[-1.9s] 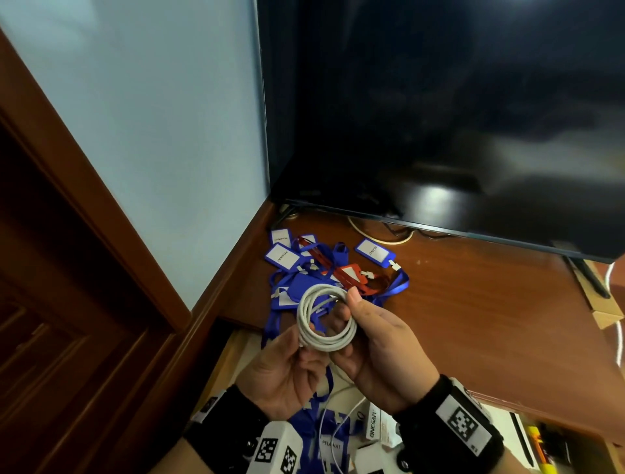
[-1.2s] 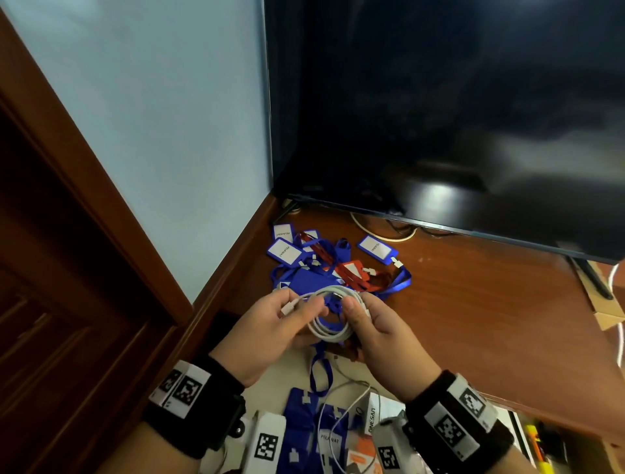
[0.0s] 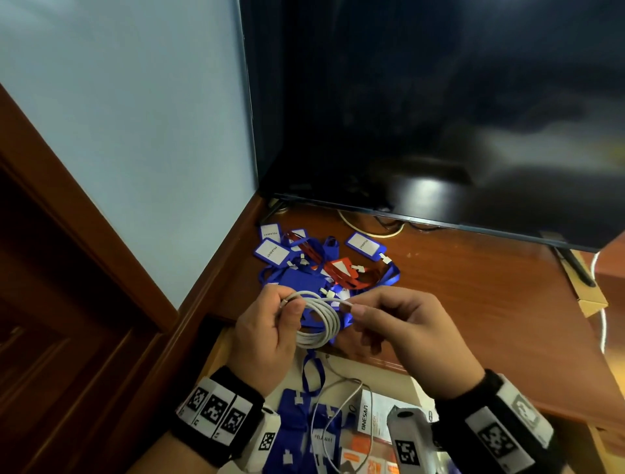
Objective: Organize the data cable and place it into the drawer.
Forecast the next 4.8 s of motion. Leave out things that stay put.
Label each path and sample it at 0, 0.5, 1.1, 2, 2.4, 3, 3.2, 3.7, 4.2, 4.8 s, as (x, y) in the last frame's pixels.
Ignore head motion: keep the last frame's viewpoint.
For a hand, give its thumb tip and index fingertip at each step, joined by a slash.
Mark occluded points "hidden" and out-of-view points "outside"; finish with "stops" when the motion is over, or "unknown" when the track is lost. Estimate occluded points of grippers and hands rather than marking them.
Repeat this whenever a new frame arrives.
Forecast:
white data cable: (314, 320) (309, 308) (314, 309) (298, 308) (273, 336) (241, 389) (234, 398) (224, 407) (220, 414) (223, 416)
left hand: (295, 297)/(295, 301) (298, 286)/(295, 289) (301, 280)/(304, 300) (280, 270)/(285, 301) (262, 302)/(261, 331) (218, 377)/(231, 382) (215, 402)/(222, 393) (183, 414)/(195, 404) (185, 401)/(196, 392) (174, 407)/(185, 398)
right hand: (355, 309)/(346, 314) (331, 309)/(335, 312) (317, 307)/(337, 298) (324, 332)/(312, 317) (300, 353)/(295, 347) (251, 383)/(252, 390) (243, 394)/(246, 404) (230, 396)/(235, 409) (232, 390)/(237, 391) (229, 398)/(234, 397)

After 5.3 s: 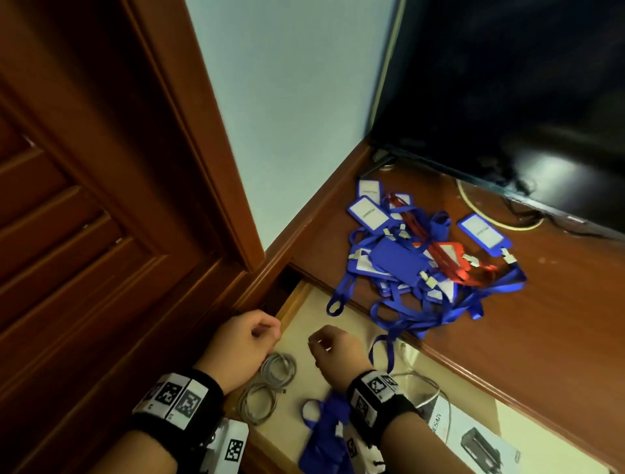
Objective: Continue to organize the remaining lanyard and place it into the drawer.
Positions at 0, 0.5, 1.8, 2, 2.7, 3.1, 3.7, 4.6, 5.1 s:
blue badge holder with lanyard: (398, 261) (398, 261) (406, 258) (509, 270) (491, 197) (551, 208) (543, 290) (571, 313) (495, 264)
left hand: (276, 328)/(283, 325) (381, 271)/(377, 234) (413, 272)/(405, 239) (509, 300)/(508, 233) (500, 194)/(508, 169) outside/(612, 169) (533, 279)/(548, 265) (567, 289)/(575, 288) (483, 244)/(480, 241)
right hand: (310, 340)/(310, 344) (424, 303)/(434, 276) (527, 266)/(534, 269) (563, 252)/(565, 252) outside (589, 265)/(569, 264) outside outside/(624, 272) (501, 320)/(521, 365)

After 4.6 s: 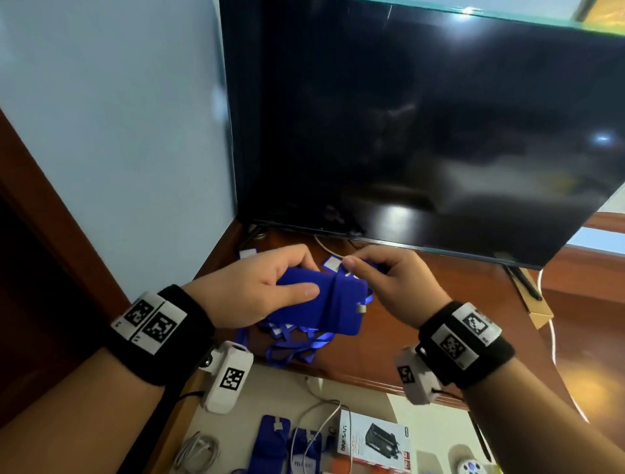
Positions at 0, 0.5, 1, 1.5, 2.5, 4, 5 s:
blue badge holder with lanyard: (317, 301) (292, 289) (301, 317) (302, 351) (281, 395) (287, 404) (287, 404)
white data cable: (320, 428) (320, 428) (320, 428) (320, 428) (315, 442) (336, 294) (370, 248)
left hand: (315, 289)/(315, 287) (291, 277)/(289, 276) (299, 339)/(301, 319) (299, 325)/(288, 316) (285, 375)/(275, 388) (325, 309)/(334, 295) (350, 254)/(334, 286)
right hand: (346, 263)/(343, 272) (312, 321)/(323, 344) (316, 321)/(299, 317) (314, 325)/(308, 331) (313, 425)/(325, 446) (363, 295)/(349, 309) (394, 249)/(402, 267)

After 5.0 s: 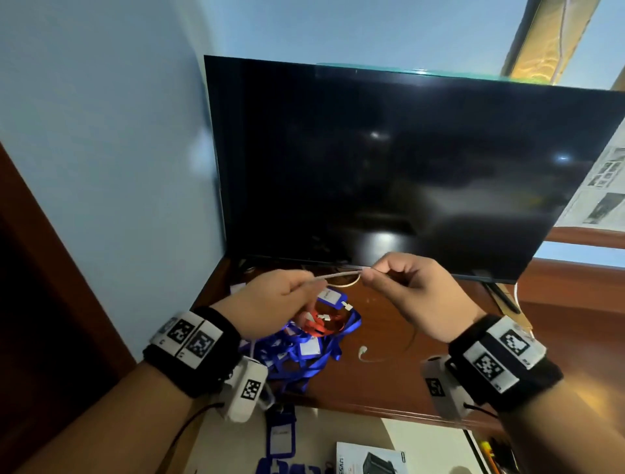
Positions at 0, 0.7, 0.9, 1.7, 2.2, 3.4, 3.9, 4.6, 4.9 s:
white data cable: (340, 275) (335, 292) (327, 285) (363, 288) (435, 230) (371, 314) (388, 263) (333, 338) (333, 323)
left hand: (326, 280)/(314, 310) (307, 276)/(302, 302) (296, 249)/(293, 273) (341, 250)/(322, 292) (350, 287)/(323, 325) (350, 281)/(311, 322) (313, 284)/(291, 327) (313, 269)/(282, 305) (311, 296)/(303, 327)
right hand: (363, 273)/(372, 289) (363, 298)/(377, 322) (352, 318)/(369, 348) (362, 263)/(355, 291) (477, 164)/(457, 189) (362, 273)/(369, 296) (401, 224)/(385, 254) (336, 293)/(331, 334) (351, 278)/(338, 308)

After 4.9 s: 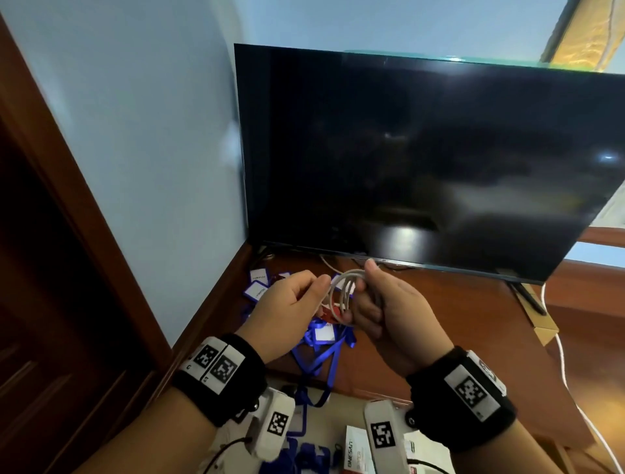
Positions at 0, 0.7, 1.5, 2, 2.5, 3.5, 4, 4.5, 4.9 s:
white data cable: (349, 296) (335, 300) (327, 308) (318, 320) (313, 321) (323, 308) (318, 312) (317, 297) (306, 294)
left hand: (328, 277)/(319, 307) (321, 292)/(319, 305) (320, 291)/(323, 303) (325, 309)/(320, 310) (323, 308)/(303, 314) (288, 312)/(302, 303) (282, 305)/(289, 284) (308, 286)/(308, 293) (294, 280)/(301, 284)
right hand: (369, 260)/(354, 289) (356, 268)/(344, 300) (348, 292)/(335, 319) (332, 309)/(328, 333) (327, 308)/(322, 331) (345, 289)/(334, 311) (341, 302)/(326, 309) (335, 296)/(325, 290) (347, 294)/(331, 287)

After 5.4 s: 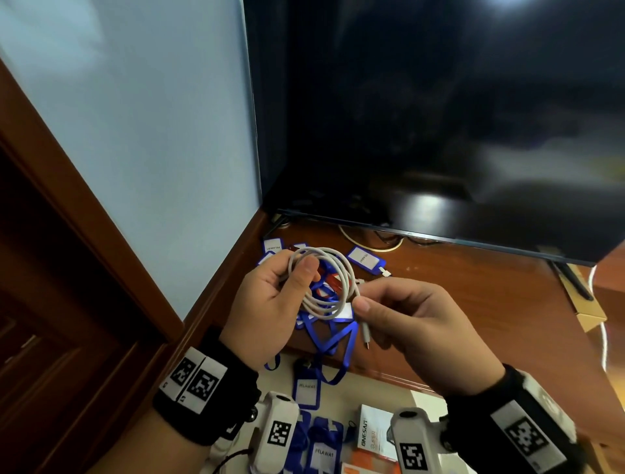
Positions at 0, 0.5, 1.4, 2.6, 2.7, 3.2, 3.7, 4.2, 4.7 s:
white data cable: (322, 282) (322, 278) (335, 280) (338, 302) (338, 303) (314, 295) (290, 344) (248, 394) (252, 382)
left hand: (308, 260)/(318, 273) (311, 256)/(311, 265) (324, 270)/(328, 272) (332, 289)/(338, 294) (330, 290)/(335, 299) (305, 276)/(316, 283) (283, 328)/(280, 350) (233, 382)/(232, 398) (196, 420)/(213, 399)
right hand: (365, 305)/(351, 303) (365, 292)/(354, 284) (363, 278)/(359, 278) (360, 310)/(366, 298) (360, 310)/(356, 301) (358, 319)/(343, 314) (323, 354)/(304, 354) (264, 392)/(264, 403) (264, 386)/(263, 392)

